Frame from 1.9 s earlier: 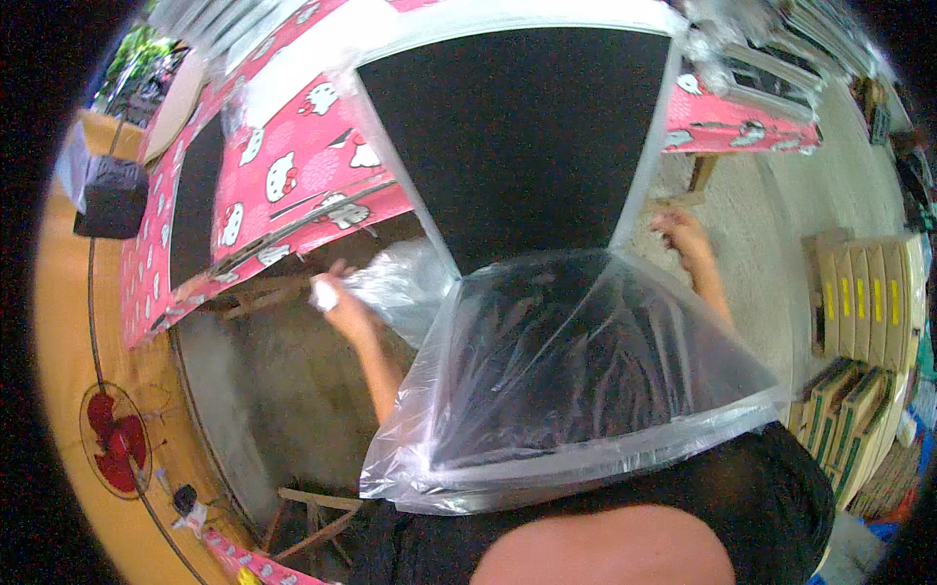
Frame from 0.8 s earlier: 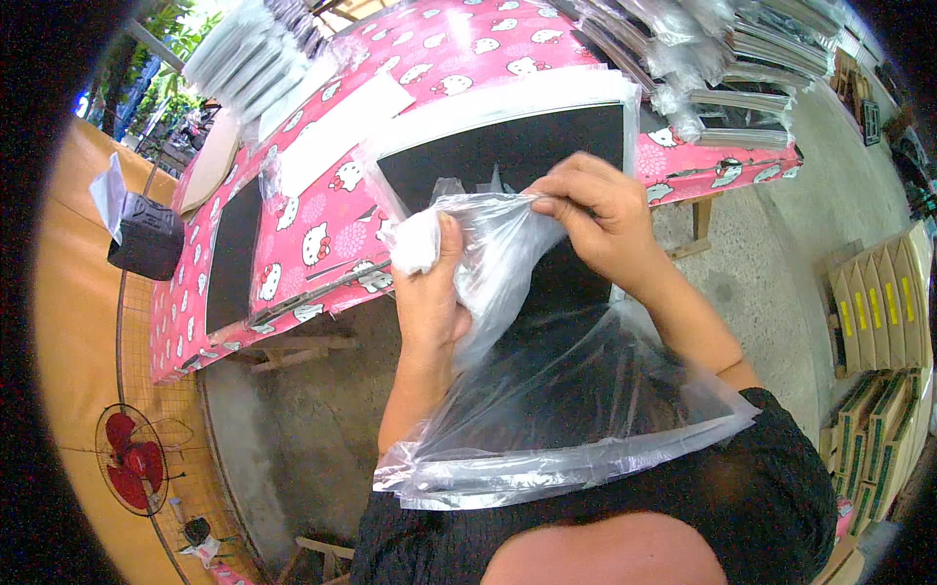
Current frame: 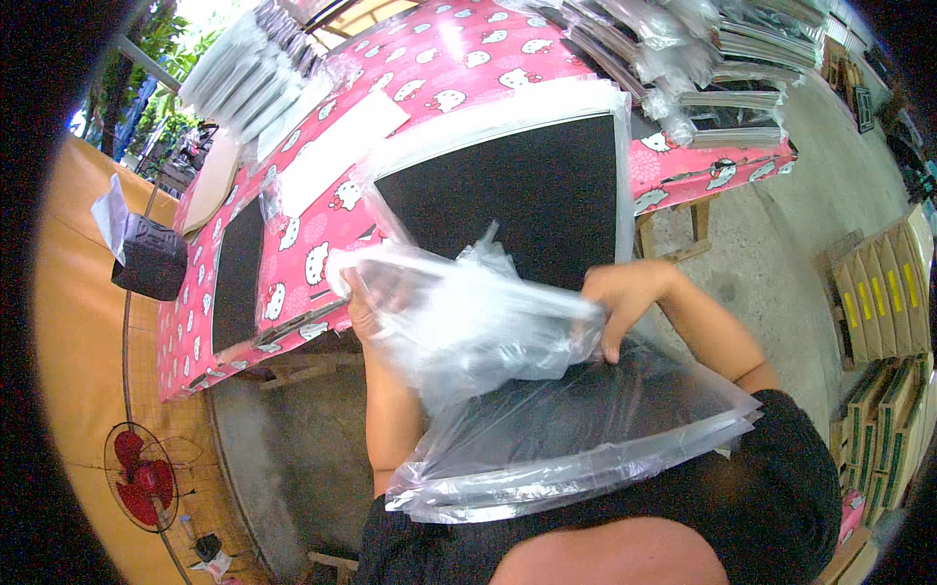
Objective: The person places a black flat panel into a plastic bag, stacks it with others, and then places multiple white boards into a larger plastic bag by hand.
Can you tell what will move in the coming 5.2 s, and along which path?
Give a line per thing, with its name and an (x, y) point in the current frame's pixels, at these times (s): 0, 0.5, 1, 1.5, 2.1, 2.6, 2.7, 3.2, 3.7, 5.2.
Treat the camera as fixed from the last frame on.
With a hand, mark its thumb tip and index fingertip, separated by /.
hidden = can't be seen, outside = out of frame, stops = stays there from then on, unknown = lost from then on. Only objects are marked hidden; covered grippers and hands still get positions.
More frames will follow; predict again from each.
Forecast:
bunch of clear plastic bags: (461, 325) (474, 319) (464, 292) (460, 300) (447, 356) (448, 368) (444, 379) (368, 320) (484, 279) (499, 296)
black and white flat board: (520, 205) (520, 205) (520, 205) (516, 210) (534, 267) (541, 280) (548, 331) (571, 396) stops
left hand: (368, 292)/(387, 271) (398, 300)/(410, 271) (347, 251)/(396, 231) (388, 232)/(374, 223) (397, 286)/(409, 285) (454, 364)/(453, 367) (431, 355)/(431, 357) (297, 277)/(353, 253) (465, 232)/(416, 187) (379, 280)/(397, 246)
right hand: (602, 328)/(581, 329) (619, 292)/(600, 279) (605, 196)/(605, 146) (646, 184)/(629, 145) (642, 220)/(626, 202) (620, 315)/(619, 312) (621, 315)/(619, 313) (601, 257)/(573, 201) (542, 202)/(550, 177) (616, 308)/(598, 297)

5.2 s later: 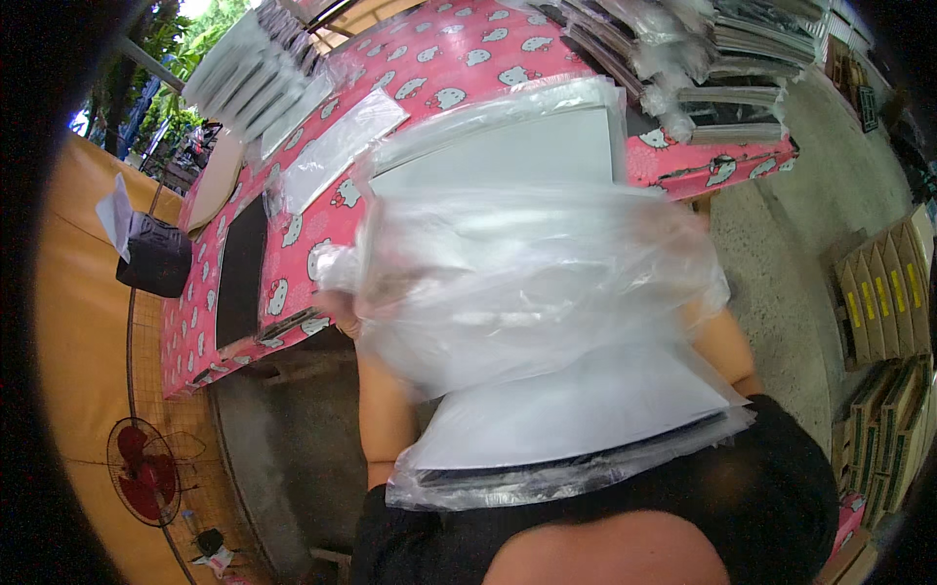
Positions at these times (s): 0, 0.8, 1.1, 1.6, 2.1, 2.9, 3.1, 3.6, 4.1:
bunch of clear plastic bags: (490, 292) (462, 298) (452, 294) (457, 360) (401, 350) (488, 261) (494, 264) (522, 280) (523, 290)
black and white flat board: (505, 175) (505, 175) (519, 201) (516, 257) (566, 373) stops
left hand: (371, 278)/(390, 244) (384, 258)/(416, 250) (391, 251)/(385, 244) (437, 314)/(451, 313) (350, 360)/(354, 359) (426, 203)/(420, 184) (417, 208)/(438, 206) (414, 291)/(427, 278) (447, 281)/(448, 263)
right hand: (609, 304)/(591, 293) (605, 202)/(591, 182) (613, 182)/(617, 134) (616, 269)/(610, 261) (634, 284)/(639, 277) (526, 182)/(532, 181) (532, 178)/(533, 177) (606, 190)/(580, 201) (624, 193)/(605, 181)

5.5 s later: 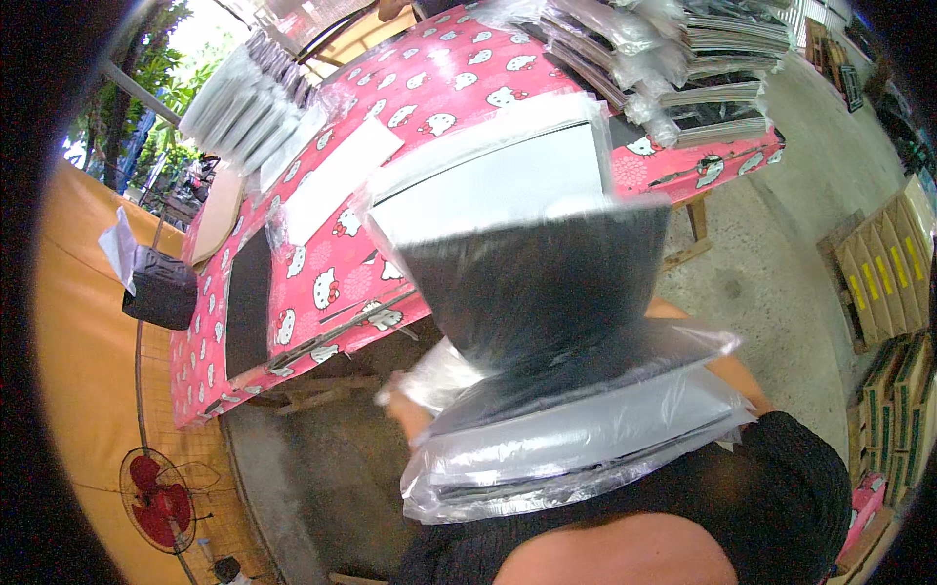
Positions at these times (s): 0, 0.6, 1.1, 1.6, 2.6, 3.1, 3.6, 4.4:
bunch of clear plastic bags: (435, 377) (454, 278) (509, 280) (451, 321) (473, 316) (469, 357) (372, 366) (488, 258)
black and white flat board: (539, 285) (562, 378) (562, 378) (562, 378) (562, 378) (562, 378) hidden hidden
black and white flat board: (498, 187) (498, 187) (498, 187) (498, 187) (517, 266) (526, 276) (566, 378) (566, 378)
left hand: (366, 385)/(374, 381) (416, 246)/(415, 145) (473, 242)/(474, 238) (369, 286)/(381, 272) (368, 257)/(364, 253) (445, 363)/(451, 372) (273, 351)/(300, 326) (432, 210)/(443, 196)
right hand: (627, 310)/(625, 309) (474, 245)/(470, 230) (523, 182)/(522, 176) (575, 322)/(569, 320) (618, 182)/(597, 189) (622, 345)/(616, 340) (656, 203)/(652, 195) (522, 177)/(520, 177)

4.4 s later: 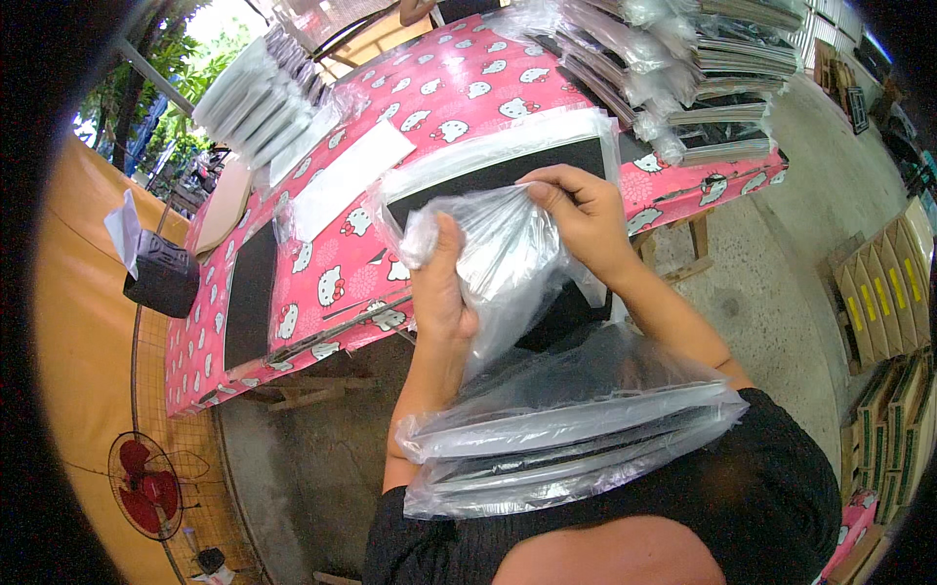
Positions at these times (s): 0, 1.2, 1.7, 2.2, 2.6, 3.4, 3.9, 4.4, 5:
bunch of clear plastic bags: (495, 263) (476, 301) (484, 288) (484, 357) (448, 362) (476, 281) (490, 302) (466, 315) (482, 287)
black and white flat board: (512, 190) (512, 190) (512, 190) (522, 267) (545, 301) (565, 387) stops
left hand: (443, 214)/(453, 201) (420, 265)/(429, 251) (405, 254)/(408, 245) (431, 327)/(442, 330) (428, 414)/(435, 419) (477, 250)/(447, 173) (467, 253)/(473, 253) (356, 296)/(373, 272) (378, 246)/(405, 240)
right hand: (531, 187)/(529, 187) (597, 305)/(586, 295) (596, 203)/(589, 150) (627, 260)/(616, 246) (627, 398)/(620, 394) (501, 226)/(498, 210) (513, 248)/(513, 247) (587, 338)/(568, 333) (575, 193)/(586, 128)

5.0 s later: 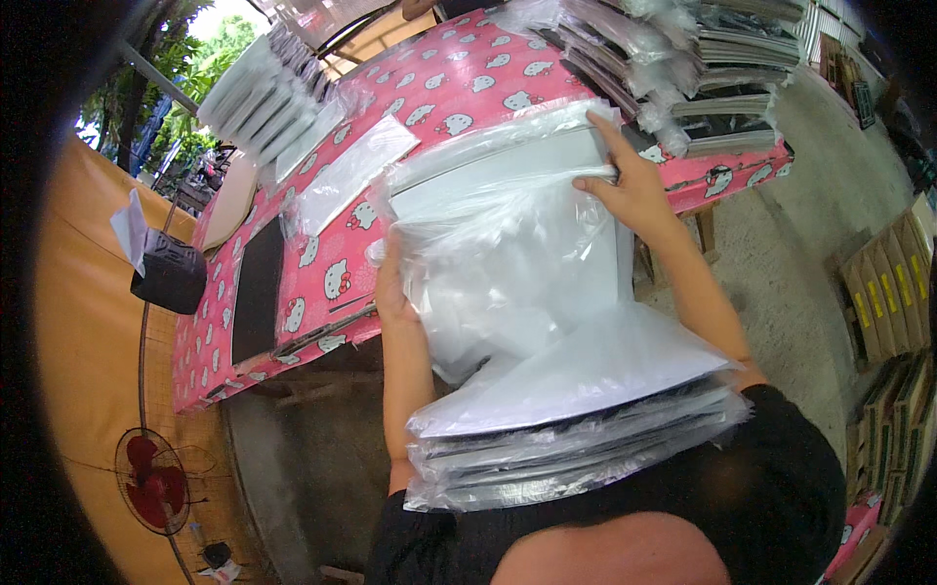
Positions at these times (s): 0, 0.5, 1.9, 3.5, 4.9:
bunch of clear plastic bags: (490, 278) (476, 325) (509, 247) (487, 315) (505, 310)
black and white flat board: (512, 219) (524, 264) (592, 375) stops
black and white flat board: hidden (512, 181) (512, 181) (512, 181) (529, 236)
left hand: (388, 237)/(415, 231) (403, 277)/(420, 283) (442, 194)/(433, 168) (381, 270)/(403, 253) (411, 280)/(407, 263)
right hand: (583, 185)/(594, 121) (633, 218)/(622, 205) (529, 175)/(533, 173) (601, 320)/(585, 305) (642, 208)/(643, 168)

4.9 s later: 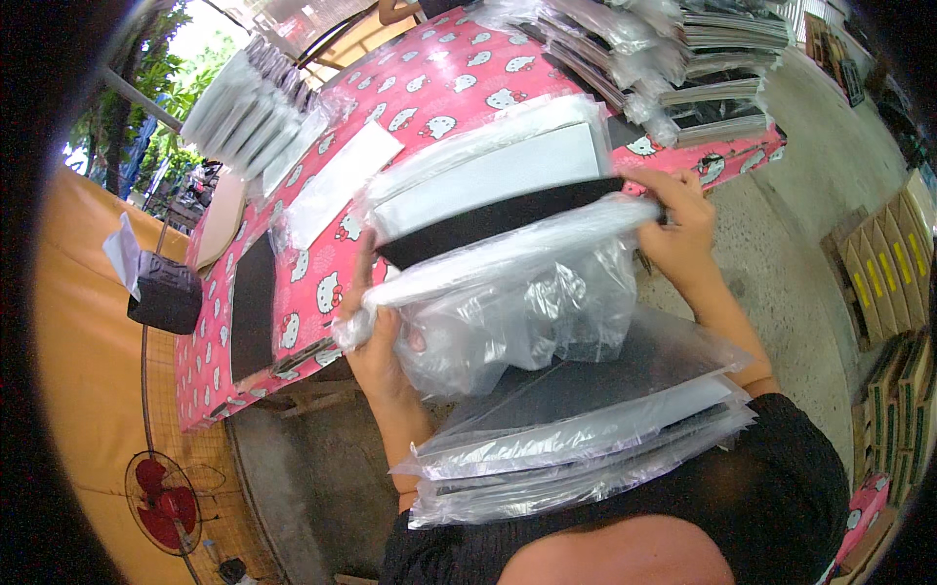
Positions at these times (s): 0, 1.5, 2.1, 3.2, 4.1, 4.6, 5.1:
bunch of clear plastic bags: (490, 322) (354, 378) (473, 296) (473, 318) (566, 277) (465, 338) (478, 365)
black and white flat board: (512, 241) (571, 397) stops
black and white flat board: (490, 175) (490, 175) (490, 175) (490, 175) (490, 175) (528, 281) (523, 269)
left hand: (392, 299)/(387, 281) (255, 380)/(261, 365) (438, 268)/(468, 175) (354, 270)/(390, 269) (465, 314)/(466, 290) (380, 296)/(386, 285) (450, 354)/(462, 359)
right hand: (629, 204)/(627, 162) (645, 312)/(642, 309) (505, 276)/(492, 236) (596, 307)/(584, 300) (612, 217)/(600, 207) (642, 239)/(626, 208) (620, 275)/(613, 267)

